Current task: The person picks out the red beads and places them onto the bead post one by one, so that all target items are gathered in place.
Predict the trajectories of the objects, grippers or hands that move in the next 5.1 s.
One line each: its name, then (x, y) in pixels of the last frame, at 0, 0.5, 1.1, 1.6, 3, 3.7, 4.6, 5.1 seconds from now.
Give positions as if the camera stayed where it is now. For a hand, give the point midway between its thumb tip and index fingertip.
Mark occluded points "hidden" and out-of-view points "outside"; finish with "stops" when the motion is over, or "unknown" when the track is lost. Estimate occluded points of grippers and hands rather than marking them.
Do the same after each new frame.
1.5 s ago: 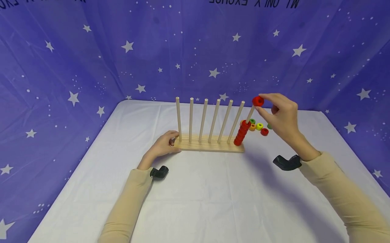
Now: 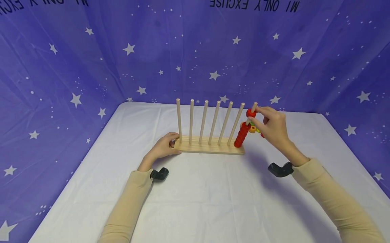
red wooden bead: (251, 113) (248, 119) stops
right hand: (251, 114) (248, 120) (247, 123) (252, 127) (268, 132) stops

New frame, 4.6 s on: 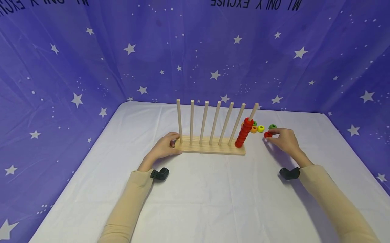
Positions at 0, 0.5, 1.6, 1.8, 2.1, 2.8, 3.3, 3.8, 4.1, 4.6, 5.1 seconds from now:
red wooden bead: (268, 134) (266, 133) (266, 128) (267, 127) (266, 125) (265, 120) (265, 112) (262, 105) (259, 104) (257, 103) (256, 105)
right hand: (268, 135) (266, 134) (266, 129) (266, 128) (266, 126) (264, 121) (266, 113) (263, 106) (261, 104) (256, 103) (255, 106)

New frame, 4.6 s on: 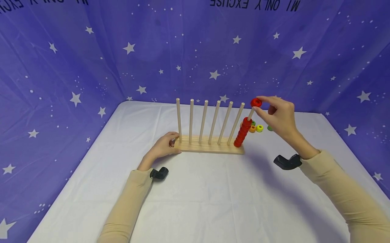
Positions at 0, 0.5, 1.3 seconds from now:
red wooden bead: (256, 103) (255, 105) (252, 110)

